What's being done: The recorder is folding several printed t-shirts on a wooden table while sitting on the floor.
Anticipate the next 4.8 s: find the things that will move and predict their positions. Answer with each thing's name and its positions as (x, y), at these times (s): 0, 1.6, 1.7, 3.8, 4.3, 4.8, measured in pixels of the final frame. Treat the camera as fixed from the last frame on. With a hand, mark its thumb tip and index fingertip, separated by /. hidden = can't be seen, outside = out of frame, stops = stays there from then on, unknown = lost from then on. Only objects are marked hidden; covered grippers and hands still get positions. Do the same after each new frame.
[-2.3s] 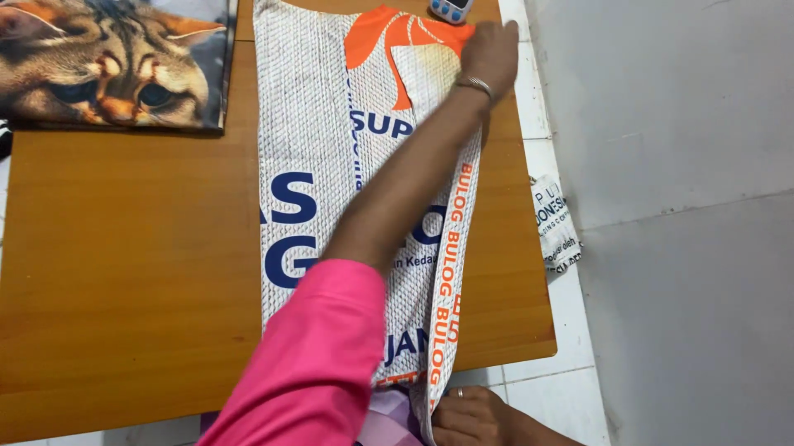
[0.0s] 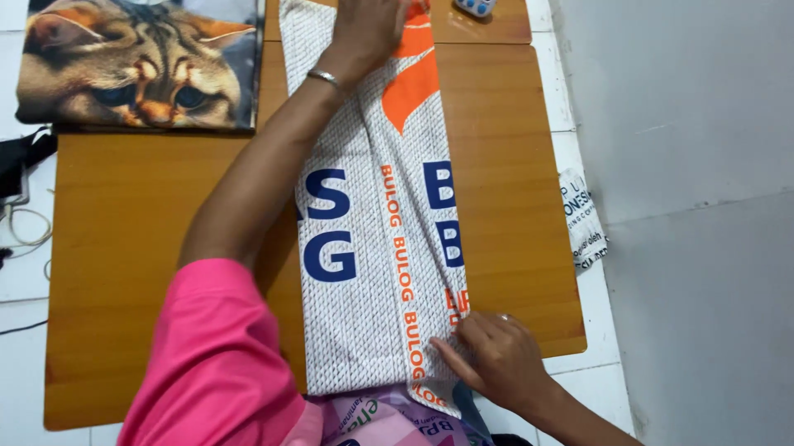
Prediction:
white BULOG rice-sack print t-shirt: (376, 208) (390, 221) (392, 219) (346, 220) (378, 215) (390, 212)
right hand: (438, 344)/(464, 343) (389, 331)/(411, 326) (390, 334)/(407, 331) outside outside outside

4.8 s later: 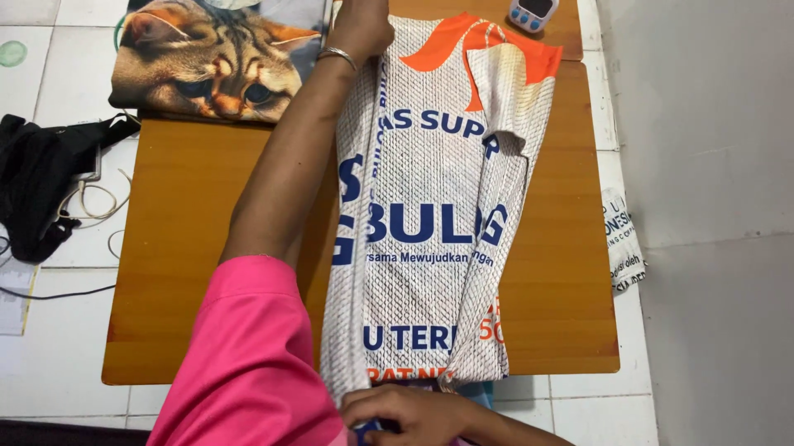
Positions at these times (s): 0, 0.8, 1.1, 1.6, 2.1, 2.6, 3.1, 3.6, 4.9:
left hand: (380, 21)/(381, 14) (362, 271)/(351, 249) (369, 312)/(365, 276) (385, 289)/(385, 244) (396, 274)/(377, 211) (396, 398)/(391, 389) (408, 419)/(408, 399) (338, 238)/(316, 232) (335, 391)/(347, 377)
right hand: (371, 445)/(343, 438) (407, 444)/(365, 441) outside/(372, 434) (365, 150)/(371, 109) (358, 90)/(373, 52) (381, 81)/(389, 51) (388, 81)/(390, 52) (389, 82)/(392, 52) (382, 76)/(393, 52)

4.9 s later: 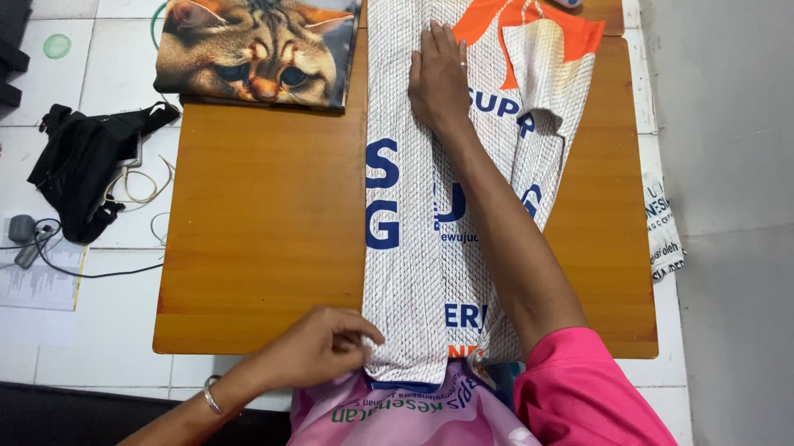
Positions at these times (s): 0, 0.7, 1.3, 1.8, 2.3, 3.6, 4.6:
white BULOG rice-sack print t-shirt: (455, 192) (457, 191) (456, 186) (456, 181) (453, 177) (442, 170) (459, 158)
left hand: (370, 356)/(381, 345) (370, 400)/(384, 385) (336, 333)/(341, 317) (413, 367)/(430, 335) (490, 183)/(475, 153) (541, 2)/outside (574, 16)/outside
right hand: (416, 52)/(427, 28) (417, 51)/(426, 27) (451, 29)/(437, 31) (419, 310)/(415, 257) (473, 360)/(470, 339) (580, 208)/(586, 202) (595, 278)/(590, 282)

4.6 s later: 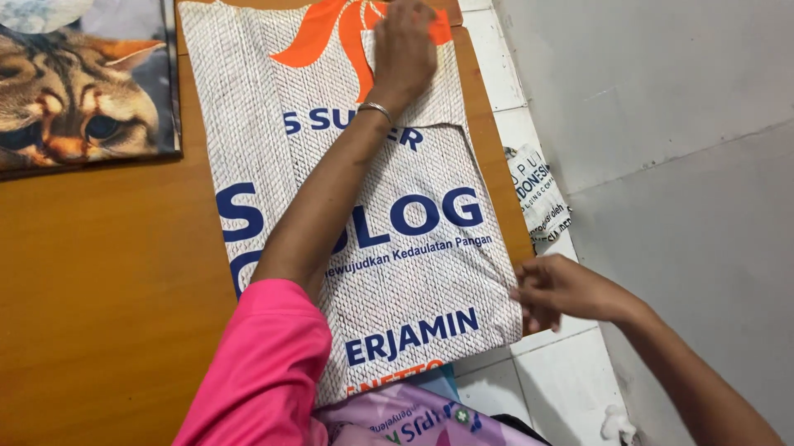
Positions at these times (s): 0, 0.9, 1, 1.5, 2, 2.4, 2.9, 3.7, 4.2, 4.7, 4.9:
white BULOG rice-sack print t-shirt: (357, 198) (378, 211) (380, 211) (365, 209) (363, 208) (368, 206) (363, 212) (345, 216) (343, 216) (343, 219) (342, 224)
left hand: (432, 39)/(427, 20) (392, 23)/outside (419, 48)/(408, 18) (492, 83)/(455, 32) (460, 53)/(459, 42) (454, 47)/(454, 37) (418, 31)/(421, 17) (360, 63)/(327, 22) (358, 70)/(328, 32) (415, 114)/(388, 62) (423, 192)/(419, 146)
right hand: (510, 288)/(508, 291) (467, 138)/(455, 108) (466, 139)/(459, 106) (484, 254)/(499, 208) (479, 370)/(484, 349) (489, 354)/(486, 346) (473, 404)/(480, 404) (479, 436)/(473, 433) (466, 419)/(456, 409) (429, 377)/(414, 345) (411, 319)/(408, 266)

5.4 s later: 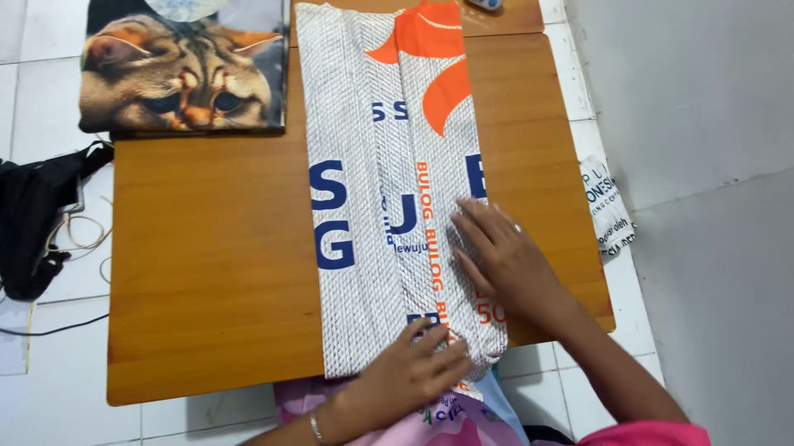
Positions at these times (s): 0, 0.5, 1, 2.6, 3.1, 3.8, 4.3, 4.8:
white BULOG rice-sack print t-shirt: (401, 196) (406, 204) (407, 200) (390, 180) (387, 161) (386, 191) (386, 198) (391, 204)
left hand: (450, 380)/(462, 357) (457, 417)/(469, 403) (435, 407)/(453, 392) outside (356, 292)/(343, 228) (334, 306)/(334, 277) (333, 331)/(327, 294) outside/(348, 436)
right hand: (458, 254)/(455, 218) (416, 89)/(421, 56) (418, 84)/(421, 53) outside (439, 258)/(439, 205) (469, 251)/(478, 244) (463, 278)/(485, 261) (506, 397)/(505, 378)

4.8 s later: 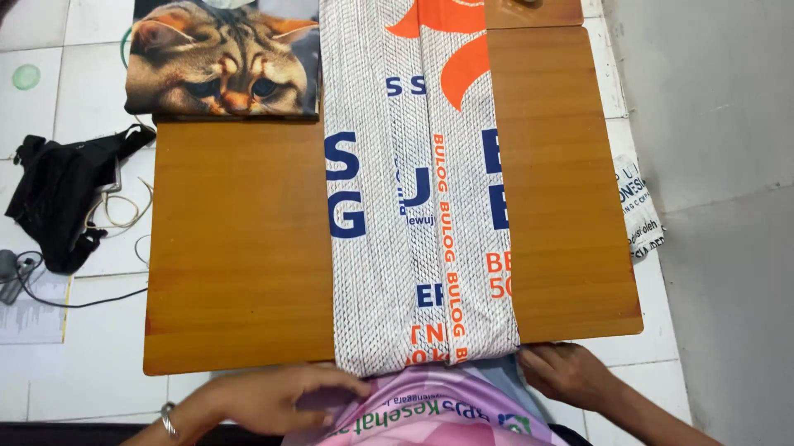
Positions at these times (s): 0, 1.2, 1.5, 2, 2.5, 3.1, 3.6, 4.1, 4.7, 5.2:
white BULOG rice-sack print t-shirt: (417, 173) (410, 162) (411, 124) (407, 116) (408, 108) stops
left hand: (331, 417)/(368, 390) (335, 271)/(332, 257) (347, 155)/(334, 140) (341, 147)/(337, 124) (338, 123)/(323, 106) (384, 161)/(357, 108) (413, 184)/(390, 126) (413, 202)/(397, 139) (411, 200)/(401, 145) (412, 189)/(394, 129)
right hand: (521, 370)/(522, 351) (517, 262)/(515, 260) (490, 160)/(497, 150) (479, 131)/(491, 122) (486, 109)/(494, 91) (435, 159)/(441, 114) (417, 183)/(417, 134) (412, 191)/(417, 140) (423, 184)/(429, 135) (418, 189)/(419, 140)

